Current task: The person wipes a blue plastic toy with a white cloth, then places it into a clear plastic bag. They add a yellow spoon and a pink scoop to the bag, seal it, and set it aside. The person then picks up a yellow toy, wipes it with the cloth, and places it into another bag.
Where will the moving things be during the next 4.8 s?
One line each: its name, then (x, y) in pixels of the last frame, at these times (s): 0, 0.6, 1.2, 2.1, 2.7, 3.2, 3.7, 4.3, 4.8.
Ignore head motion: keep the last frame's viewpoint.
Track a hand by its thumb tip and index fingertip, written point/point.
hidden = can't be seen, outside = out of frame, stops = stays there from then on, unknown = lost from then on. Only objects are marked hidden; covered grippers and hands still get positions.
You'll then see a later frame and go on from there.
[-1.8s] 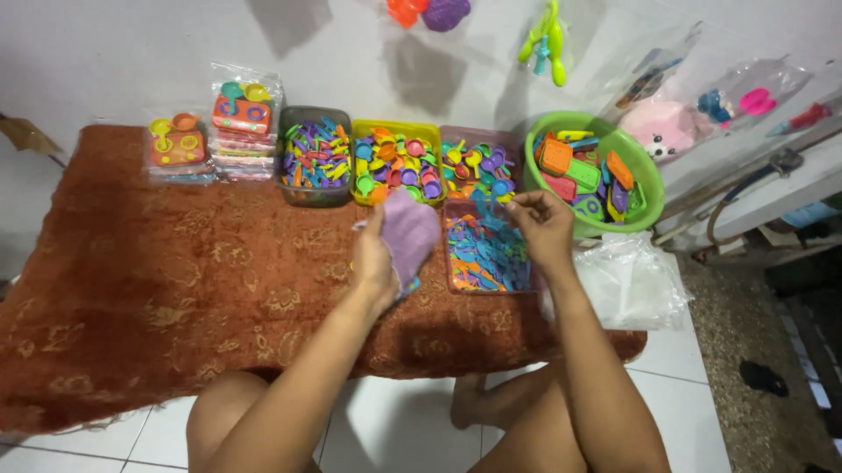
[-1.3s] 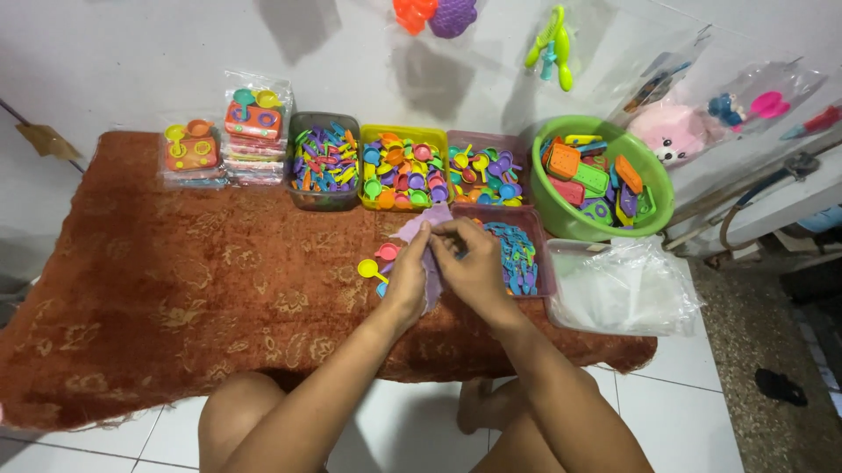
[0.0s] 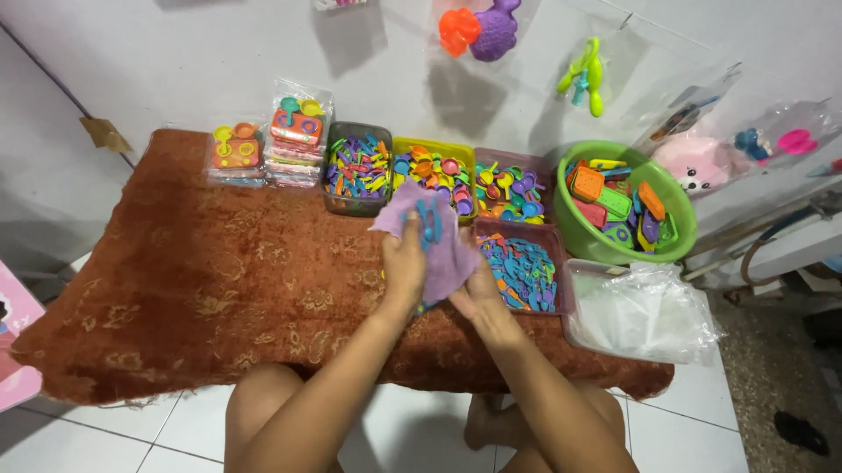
purple and white cloth: (432, 243) (437, 253) (434, 262) (438, 243) (431, 234) (438, 235) (438, 233) (442, 221) (447, 223)
bunch of blue toy cutlery: (428, 221) (443, 249) (426, 246) hidden hidden hidden hidden hidden hidden
left hand: (418, 204)/(431, 218) (363, 205)/(428, 205) (411, 231)/(409, 227) (438, 227)/(429, 211) (436, 221)/(422, 209) (441, 225)/(429, 207) (439, 219)/(427, 201) (441, 213)/(434, 210) (450, 218)/(438, 217)
right hand: (460, 234)/(447, 229) (449, 246)/(458, 246) (454, 263)/(456, 244) (453, 213)/(451, 221) (441, 219)/(445, 216) (441, 226)/(445, 209) (446, 214)/(452, 205) (451, 220)/(454, 215) (453, 216)/(454, 211)

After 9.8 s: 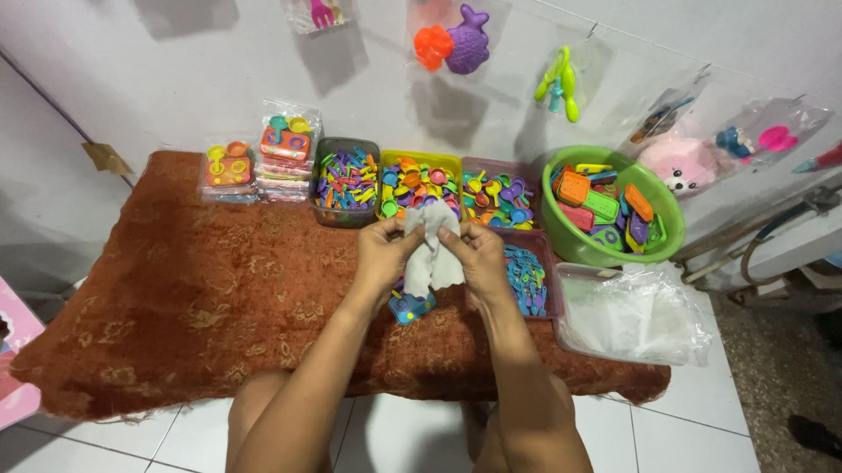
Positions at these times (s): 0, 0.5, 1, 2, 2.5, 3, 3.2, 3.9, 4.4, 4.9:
purple and white cloth: (432, 247) (432, 248) (433, 242) (438, 252) (445, 249) (449, 244) (446, 249) (438, 266) (393, 221) (353, 225)
bunch of blue toy cutlery: hidden hidden hidden hidden hidden (432, 224) (434, 229) (440, 246) (457, 234) (413, 279)
left hand: (425, 230)/(421, 229) (430, 228)/(425, 230) (421, 227)/(423, 222) (422, 230)/(426, 235) (438, 246)/(433, 232) (439, 253)/(437, 228) (430, 241)/(432, 230) (425, 259)/(435, 244) (376, 211)/(383, 205) (319, 206)/(326, 205)
right hand: (442, 230)/(446, 235) (439, 234)/(438, 229) (448, 224)/(448, 231) (444, 229)/(443, 230) (456, 224)/(451, 227) (465, 222)/(459, 227) (457, 221)/(460, 223) (445, 239)/(449, 219) (479, 212)/(482, 212) (420, 277)/(418, 279)

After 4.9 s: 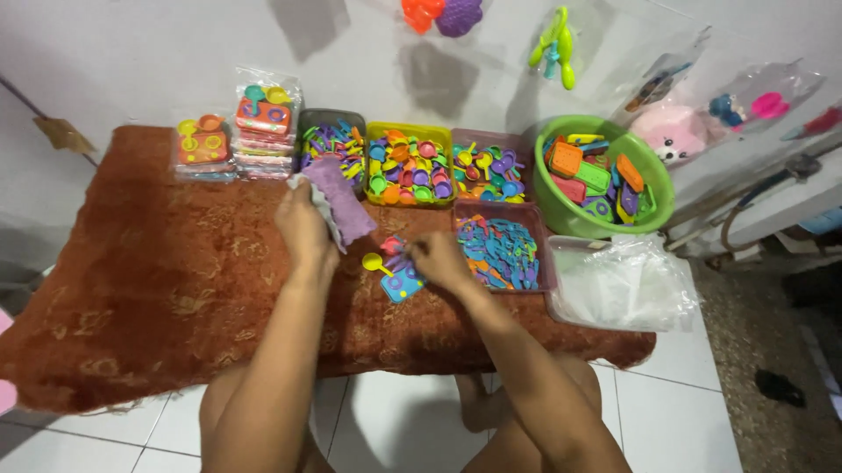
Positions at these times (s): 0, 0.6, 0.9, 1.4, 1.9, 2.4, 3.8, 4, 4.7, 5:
purple and white cloth: (337, 201) (332, 206) (326, 201) (319, 200) (316, 218) (301, 268) stops
clear plastic bag: hidden hidden hidden hidden hidden (583, 286) (467, 286) (430, 259) (379, 276) (380, 279)
left hand: (300, 182)/(308, 181) (317, 193)/(318, 188) (301, 180)/(313, 178) (291, 182)/(300, 182) (306, 197)/(307, 206) (301, 215)/(307, 220) (442, 270)/(444, 255) (412, 244)/(401, 224) (371, 267)/(365, 258) (382, 269)/(373, 254)
right hand: (409, 253)/(406, 256) (557, 204)/(557, 204) (646, 230)/(657, 224) (668, 221)/(644, 206) (567, 277)/(580, 289) (578, 281)/(576, 280) (488, 239)/(473, 230) (455, 247)/(451, 216) (393, 281)/(410, 256) (408, 283)/(414, 263)

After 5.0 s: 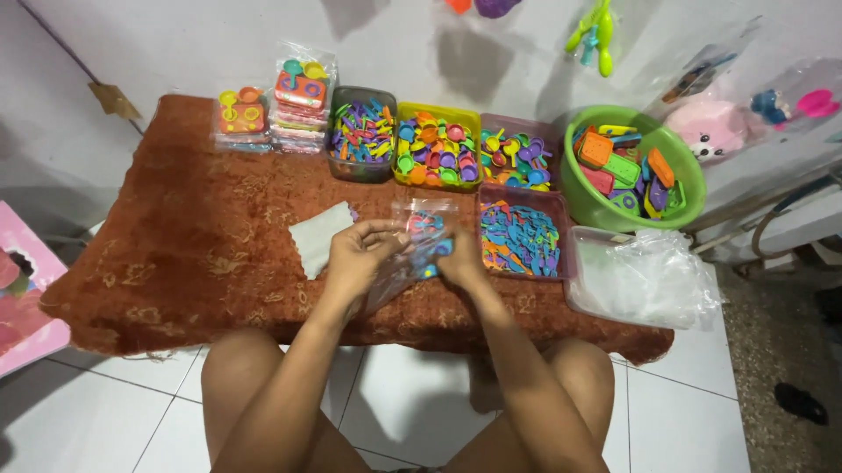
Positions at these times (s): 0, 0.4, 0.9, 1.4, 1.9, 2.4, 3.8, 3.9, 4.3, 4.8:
blue toy stove: (432, 255) (494, 200) (499, 220) (516, 205) (481, 274) (483, 336) (496, 279) (491, 281) (479, 301) (484, 311)
clear plastic bag: (405, 252) (431, 250) (441, 266) (454, 264) (477, 252) (461, 323) (465, 350) (466, 351) (463, 353) (465, 346)
left hand: (409, 242)/(400, 227) (425, 237)/(423, 223) (447, 249)/(447, 234) (452, 240)/(453, 227) (482, 287)/(489, 261) (460, 303)/(449, 285) (455, 338)/(452, 324) stops
right hand: (429, 261)/(437, 242) (502, 199)/(518, 183) (502, 217)/(509, 198) (524, 203)/(529, 198) (477, 270)/(477, 270) (494, 321)/(491, 335) (507, 288)/(524, 272) (506, 288)/(527, 279) (498, 305)/(508, 301) (497, 320)/(506, 309)

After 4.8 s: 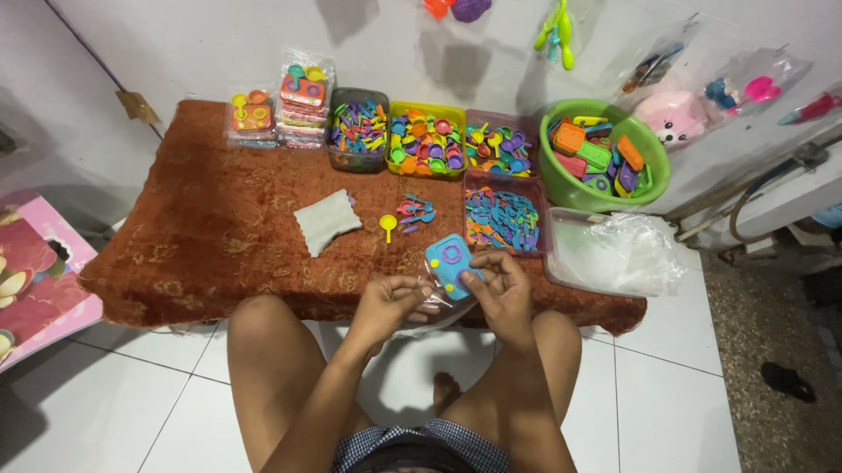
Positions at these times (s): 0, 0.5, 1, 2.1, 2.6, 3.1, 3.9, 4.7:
blue toy stove: (454, 267) (451, 273) (455, 280) (455, 286) (454, 270) (459, 272) (458, 276) (458, 283)
left hand: (430, 292)/(429, 286) (427, 288)/(429, 285) (433, 295)/(434, 289) (429, 288)/(429, 253) (426, 286)/(424, 276) stops
right hand: (463, 273)/(472, 264) (466, 284)/(472, 273) (457, 292)/(468, 264) (459, 283)/(460, 263) (469, 271)/(472, 257) stops

